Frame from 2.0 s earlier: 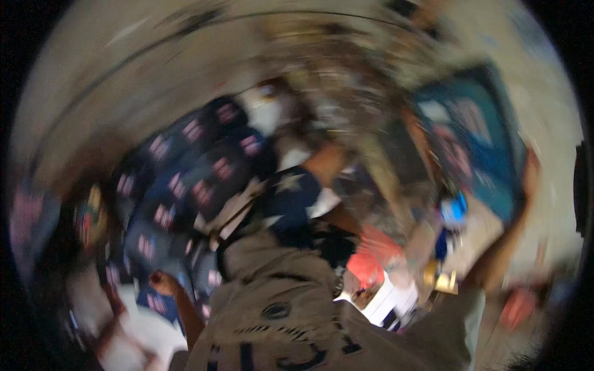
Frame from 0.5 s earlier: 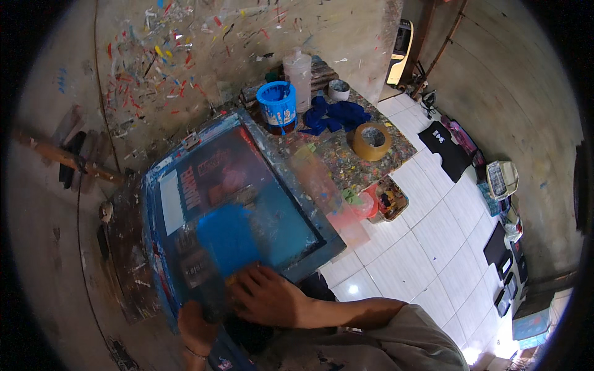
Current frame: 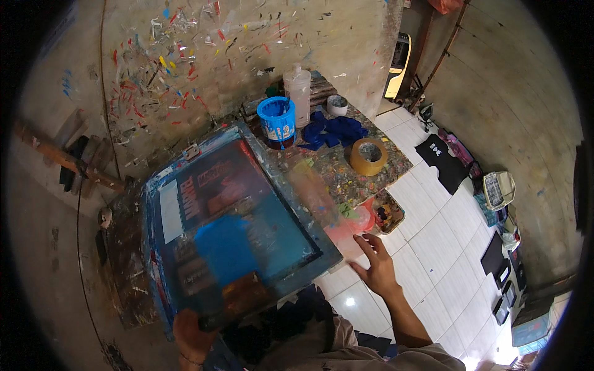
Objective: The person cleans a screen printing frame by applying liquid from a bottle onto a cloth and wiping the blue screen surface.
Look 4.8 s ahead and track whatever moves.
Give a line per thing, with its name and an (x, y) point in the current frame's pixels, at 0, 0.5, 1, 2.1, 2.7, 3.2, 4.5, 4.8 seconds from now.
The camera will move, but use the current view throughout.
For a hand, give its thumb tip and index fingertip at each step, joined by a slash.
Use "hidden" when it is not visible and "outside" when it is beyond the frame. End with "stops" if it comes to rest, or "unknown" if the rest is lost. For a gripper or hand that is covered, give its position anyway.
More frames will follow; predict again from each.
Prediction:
small wooden squeegee: (245, 292) (245, 292) (245, 292) (245, 292) (258, 292) (206, 261) (230, 222) (230, 215)
larger dark blue cloth: (345, 129) (345, 129) (346, 127) (296, 125) (334, 133) (339, 129) stops
left hand: (219, 328)/(200, 322) (225, 330)/(207, 322) (225, 328)/(211, 321) (236, 205)/(212, 166) (263, 317)/(250, 295) (192, 265)/(200, 264) (241, 326)/(225, 312) (241, 328)/(225, 313)
right hand: (357, 257)/(361, 236) (386, 247)/(380, 232) (325, 141)/(316, 133) (313, 83)/(308, 76) (335, 145)/(323, 127) (345, 154)/(339, 143) (239, 226)/(231, 211) (236, 217)/(236, 202)

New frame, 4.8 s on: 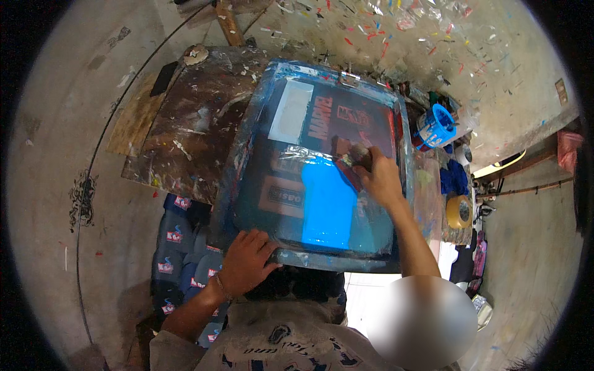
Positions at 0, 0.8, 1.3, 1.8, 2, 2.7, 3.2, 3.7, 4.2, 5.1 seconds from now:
small wooden squeegee: (353, 162) (323, 164) (320, 225) (354, 216) (346, 218) (311, 222) (328, 232) (374, 217) (378, 210) (479, 204)
left hand: (277, 268)/(276, 244) (278, 270)/(278, 246) (278, 270)/(276, 247) (279, 269)/(276, 245) (278, 269)/(276, 246) (279, 270)/(277, 246) (276, 268)/(275, 246) (274, 266)/(274, 245) (268, 272)/(268, 249) (277, 250)/(278, 230)
right hand: (358, 168)/(369, 157) (328, 169)/(328, 154) (329, 233)/(325, 215) (357, 222)/(365, 210) (347, 222)/(357, 213) (314, 229)/(321, 211) (331, 240)/(331, 224) (382, 221)/(377, 203) (383, 218)/(377, 206) (482, 208)/(475, 206)

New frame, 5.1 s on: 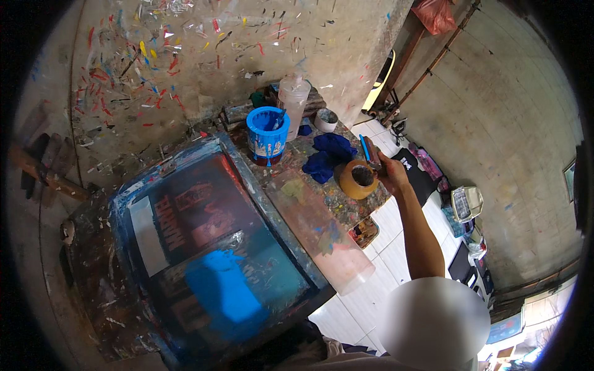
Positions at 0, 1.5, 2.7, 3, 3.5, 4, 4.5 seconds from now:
small wooden squeegee: (371, 154) (348, 161) stops
larger dark blue cloth: (336, 147) (320, 138) (330, 142) stops
clear plastic film with blue ink: (226, 292) (226, 292) (225, 293) (228, 301) (237, 322) (253, 325) (259, 294)
left hand: (238, 336)/(224, 322) (225, 326)/(212, 315) (186, 294)/(184, 289) (206, 311)/(203, 306) (269, 337)/(264, 337) (301, 333)/(289, 334) (226, 356)/(202, 343)
right hand: (379, 151)/(372, 155) (322, 141)/(319, 133) (249, 255)/(243, 249) (256, 271)/(251, 266) (286, 330)/(284, 330) (291, 330)/(292, 328) (298, 270)/(302, 277)

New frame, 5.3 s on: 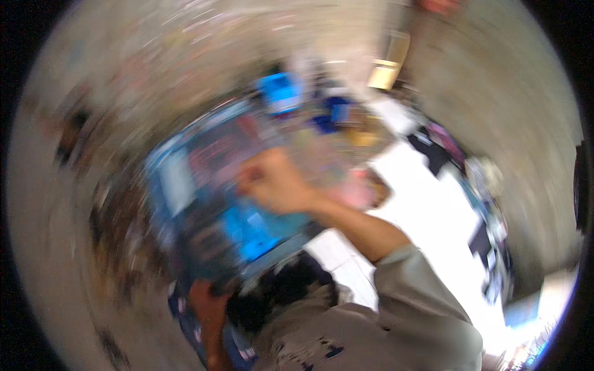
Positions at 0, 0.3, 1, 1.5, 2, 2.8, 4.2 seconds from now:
blue screen printing frame: (227, 190) (222, 196) (206, 209) (198, 223) (212, 229) (219, 217) (223, 204)
small dark blue cloth: (323, 123) (323, 123) (323, 123) (323, 123) (323, 123) (323, 123) (297, 211)
clear plastic film with blue ink: (243, 221) (319, 130) (423, 189) (373, 183) (371, 197) (368, 181) (368, 181)
left hand: (231, 293)/(212, 282) (227, 290)/(208, 282) (212, 300)/(197, 292) (210, 313)/(194, 307) (226, 321)/(212, 314) (224, 312)/(209, 308) (283, 211)/(288, 204)
right hand: (245, 188)/(244, 188) (366, 112)/(360, 115) (438, 194)/(437, 195) (377, 182)/(388, 183) (378, 198)/(379, 198) (396, 148)/(398, 141) (305, 206)/(289, 185)

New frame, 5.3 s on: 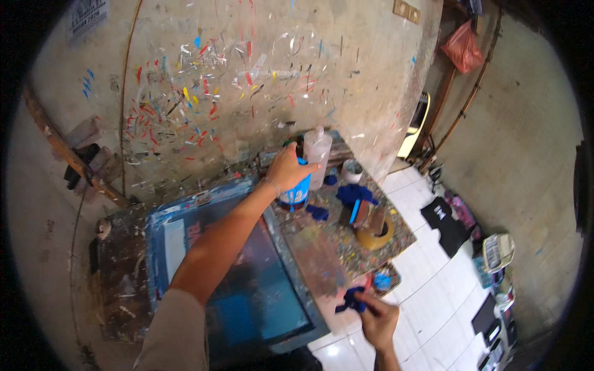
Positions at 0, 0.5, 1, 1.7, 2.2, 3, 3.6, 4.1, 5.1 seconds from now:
small dark blue cloth: (353, 300) (390, 308) (350, 283) (233, 296) (238, 302) (238, 302) (239, 301) stops
translucent plastic bottle: (316, 158) (326, 154) (240, 151) (161, 332) (158, 329) (152, 317) stops
left hand: (322, 169)/(297, 148) (337, 142)/(312, 131) (229, 118)/(226, 110) (189, 342)/(170, 306) (197, 345)/(182, 304) (197, 337)/(192, 297) stops
right hand: (359, 305)/(359, 296) (386, 306)/(388, 296) (337, 305)/(342, 285) (214, 324)/(204, 303) (223, 327)/(214, 308) (228, 325)/(222, 305) stops

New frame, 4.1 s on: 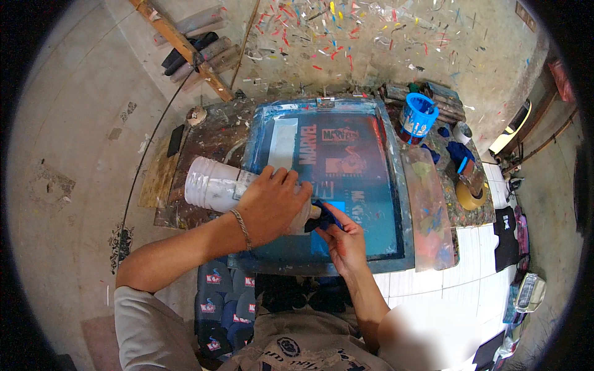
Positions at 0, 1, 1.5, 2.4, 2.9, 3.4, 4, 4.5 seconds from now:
small dark blue cloth: (324, 216) (326, 217) (328, 209) (339, 191) (342, 178) (343, 187) (324, 222) (333, 224)
translucent plastic bottle: (241, 192) (242, 193) (241, 200) (185, 177) (189, 180) stops
left hand: (286, 230)/(306, 185) (286, 230)/(303, 182) (287, 226)/(295, 182) (190, 163)/(171, 154) (250, 250)/(217, 227) (296, 280)/(292, 261) stops
right hand: (325, 227)/(324, 204) (327, 225)/(326, 202) (332, 219)/(327, 198) (347, 200)/(332, 178) (352, 191)/(336, 169) (348, 197)/(335, 181) (339, 234)/(325, 229) (345, 234)/(330, 228)

